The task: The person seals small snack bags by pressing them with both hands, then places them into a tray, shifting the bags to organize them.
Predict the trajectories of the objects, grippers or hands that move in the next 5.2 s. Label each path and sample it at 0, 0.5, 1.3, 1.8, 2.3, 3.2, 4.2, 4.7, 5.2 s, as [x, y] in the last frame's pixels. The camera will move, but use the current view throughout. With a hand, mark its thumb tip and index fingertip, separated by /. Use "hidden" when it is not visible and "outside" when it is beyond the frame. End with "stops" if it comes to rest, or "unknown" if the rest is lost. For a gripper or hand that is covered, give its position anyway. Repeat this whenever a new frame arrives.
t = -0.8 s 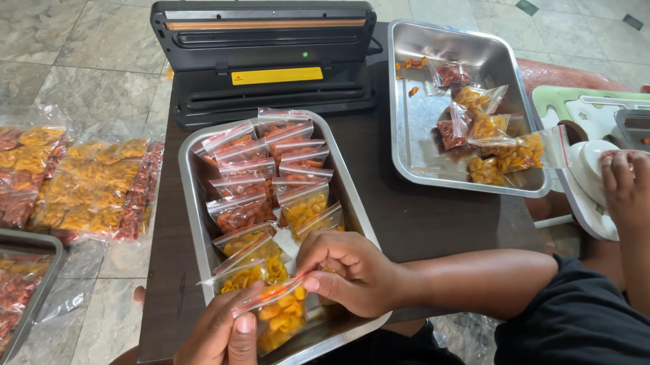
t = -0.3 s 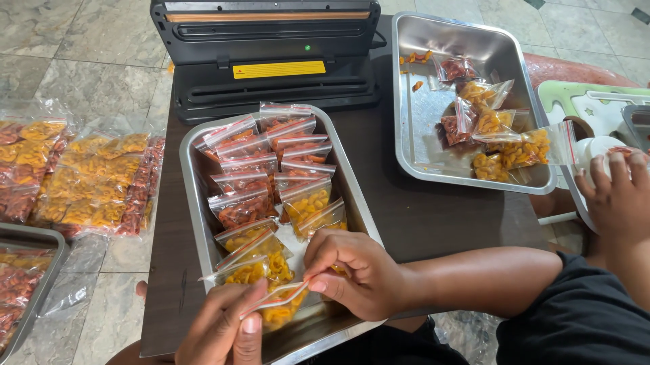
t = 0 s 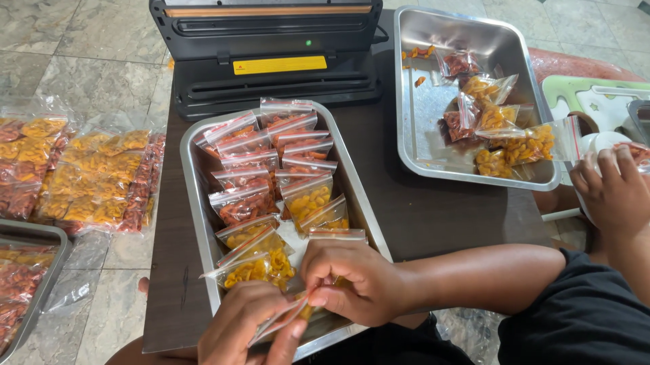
small zip bag of yellow snacks: [285, 316] [294, 306] [295, 313] [295, 308] [301, 305] [301, 309] [309, 305] stops
left hand: [298, 312]/[286, 295] [306, 310]/[296, 304] [296, 316]/[285, 310] [298, 318]/[288, 307] [305, 320]/[299, 308] [296, 323]/[284, 313] [300, 319]/[288, 313] [291, 325]/[281, 322] [285, 321]/[277, 317]
right hand: [314, 296]/[316, 286] [309, 310]/[310, 299] [316, 302]/[318, 295] [317, 305]/[319, 299] [313, 312]/[317, 304] [315, 299]/[315, 295] [318, 300]/[322, 298] [323, 299]/[326, 293] [322, 300]/[326, 292]

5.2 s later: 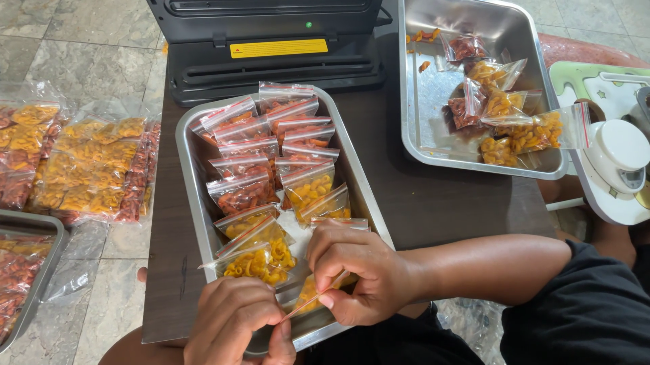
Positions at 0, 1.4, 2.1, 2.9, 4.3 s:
small zip bag of yellow snacks: [312, 294] [265, 304] [301, 314] [305, 319] [310, 288]
left hand: [285, 314]/[276, 310] [262, 320]/[221, 296] [307, 339]/[287, 307] [304, 338]/[291, 302] [293, 316]/[266, 269]
right hand: [323, 293]/[327, 285] [323, 316]/[316, 227] [311, 312]/[318, 291] [318, 328]/[316, 289] [317, 296]/[313, 252]

